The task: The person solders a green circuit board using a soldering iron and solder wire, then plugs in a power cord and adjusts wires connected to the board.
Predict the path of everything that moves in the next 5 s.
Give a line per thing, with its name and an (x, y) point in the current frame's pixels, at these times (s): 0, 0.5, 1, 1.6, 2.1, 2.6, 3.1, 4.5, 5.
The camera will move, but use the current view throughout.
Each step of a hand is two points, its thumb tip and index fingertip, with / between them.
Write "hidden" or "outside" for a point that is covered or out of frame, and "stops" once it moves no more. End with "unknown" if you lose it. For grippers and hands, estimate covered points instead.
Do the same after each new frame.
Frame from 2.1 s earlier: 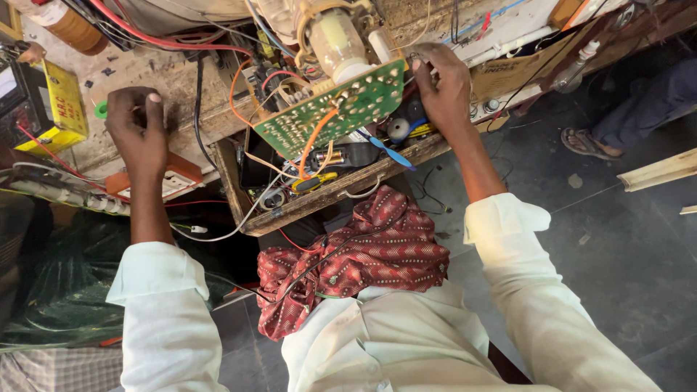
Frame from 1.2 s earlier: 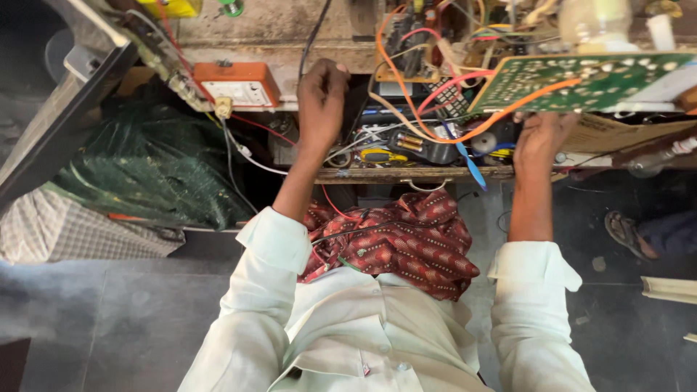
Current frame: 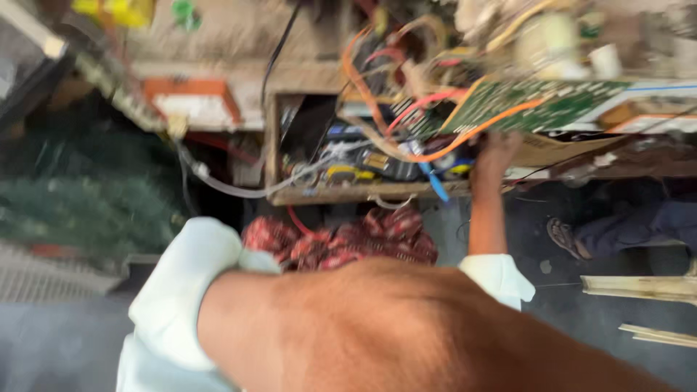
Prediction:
left hand: outside (541, 340)/(552, 289) unknown
right hand: (495, 124)/(500, 121) (487, 127)/(494, 117) (492, 121)/(496, 117) (478, 130)/(467, 137) (468, 135)/(461, 137) (466, 139)/(459, 137) (463, 144)/(463, 131) (418, 96)/(424, 69) (408, 84)/(422, 52)

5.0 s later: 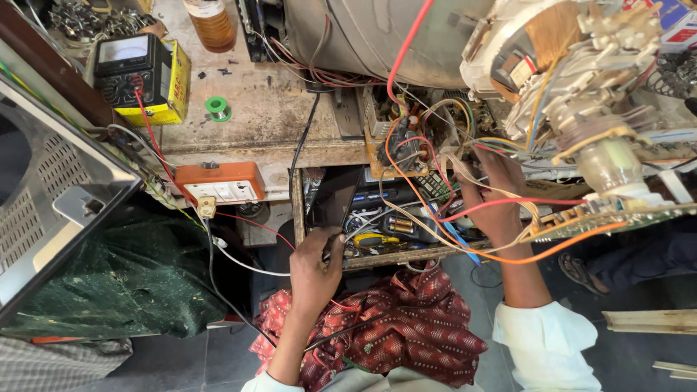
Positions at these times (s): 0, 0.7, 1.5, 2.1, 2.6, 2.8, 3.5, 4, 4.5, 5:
left hand: (340, 237)/(337, 231) (344, 233)/(342, 226) (340, 237)/(338, 228) (339, 237)/(337, 229) (342, 237)/(339, 228) (341, 237)/(340, 228) (246, 271)/(245, 268) (236, 253)/(238, 247) (228, 243)/(221, 254) (231, 235)/(227, 249)
right hand: (458, 170)/(474, 142) (457, 155)/(452, 139) (459, 153)/(458, 149) (466, 163)/(468, 148) (494, 170)/(493, 155) (494, 173)/(492, 160) (527, 202)/(535, 196) (560, 226)/(558, 213) (559, 220)/(563, 212) (561, 225)/(564, 219)

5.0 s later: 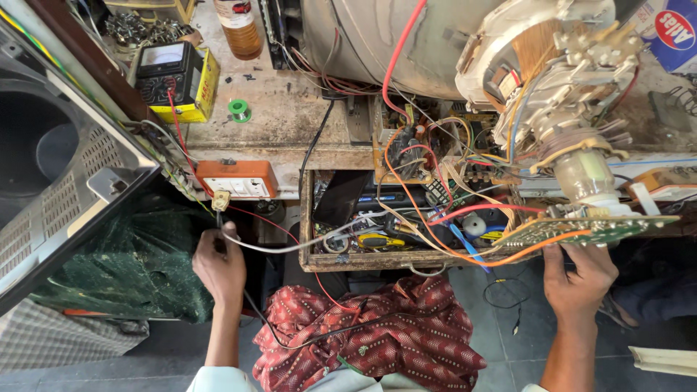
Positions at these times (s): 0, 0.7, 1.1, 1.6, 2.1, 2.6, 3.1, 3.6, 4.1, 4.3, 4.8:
large circuit board, brown component side and green underside: (446, 147) (446, 147) (446, 147) (446, 147) (446, 147) (446, 147) (444, 160) (441, 160) (440, 162) (439, 164) (432, 163)
cream power plug with black cord: (220, 200) (220, 200) (220, 201) (202, 217) (383, 340) (381, 349) stops
left hand: (230, 226)/(226, 238) (232, 225)/(229, 228) (220, 218)/(221, 218) (200, 220)/(210, 225) (387, 342)/(387, 318) (357, 199)/(367, 200) (381, 177)/(384, 175) (381, 179)/(386, 176) (382, 179)/(387, 177) (382, 180)/(384, 175) (380, 181)/(382, 174)
right hand: (551, 239)/(554, 233) (548, 239)/(552, 229) (548, 238)/(552, 232) (538, 231)/(552, 223) (545, 152)/(550, 144) (544, 139)/(549, 127) (525, 173)/(534, 154) (510, 179)/(518, 152) (495, 170)/(504, 150) (496, 170)/(506, 152) (494, 182)/(502, 171)

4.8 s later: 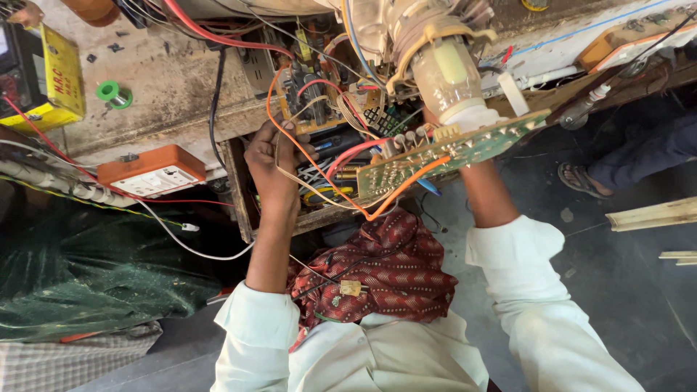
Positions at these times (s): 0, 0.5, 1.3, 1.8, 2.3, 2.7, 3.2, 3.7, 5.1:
large circuit board, brown component side and green underside: (342, 87) (342, 87) (343, 88) (354, 101) (356, 177) (359, 175) (360, 176) (364, 179) (366, 199)
left hand: (289, 125)/(293, 116) (287, 122)/(290, 111) (289, 125)/(293, 110) (295, 142)/(297, 125) (293, 222)/(295, 202) (287, 225)/(287, 201) (287, 224)/(284, 203) (287, 225)/(286, 202) (287, 229)/(282, 207)
right hand: (417, 90)/(423, 74) (488, 84)/(499, 75) (477, 85)/(462, 75) (470, 91)/(483, 71) (442, 223)/(448, 210) (435, 169)/(433, 159) (398, 118)/(401, 100) (394, 125)/(398, 107) (406, 134)/(412, 117)

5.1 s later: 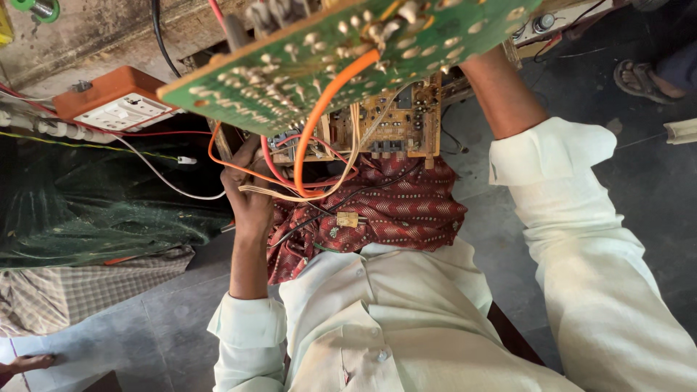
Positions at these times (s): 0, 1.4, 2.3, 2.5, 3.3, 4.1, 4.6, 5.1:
large circuit board, brown component side and green underside: (354, 118) (350, 119) (328, 97) (326, 94) (323, 103) (333, 104) (341, 108) (347, 114)
right hand: (409, 29)/(417, 4) (383, 72)/(382, 54) (393, 94)/(381, 79) (376, 93)/(341, 83) (343, 87)/(327, 79) (348, 97)/(344, 80) (354, 102)/(352, 78) (391, 87)/(359, 74)

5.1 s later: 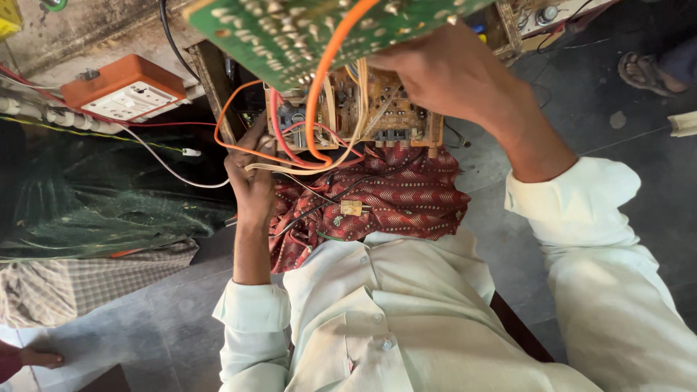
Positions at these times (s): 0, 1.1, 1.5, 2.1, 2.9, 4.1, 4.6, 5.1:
large circuit board, brown component side and green underside: (354, 98) (349, 78) (305, 109) (254, 50) (324, 13) (312, 0) (308, 18) (307, 23)
left hand: (271, 142)/(266, 116) (276, 144)/(269, 113) (190, 156)/(202, 143) outside (278, 85)/(220, 70) (280, 85)/(299, 55) (285, 83)/(285, 41) (286, 83)/(286, 44)
right hand: (398, 69)/(366, 57) (459, 105)/(426, 76) (423, 154)/(418, 123) (345, 185)/(357, 152) (390, 161)/(392, 134) (394, 141)/(384, 122) (388, 129)/(378, 113) (384, 133)/(375, 117)

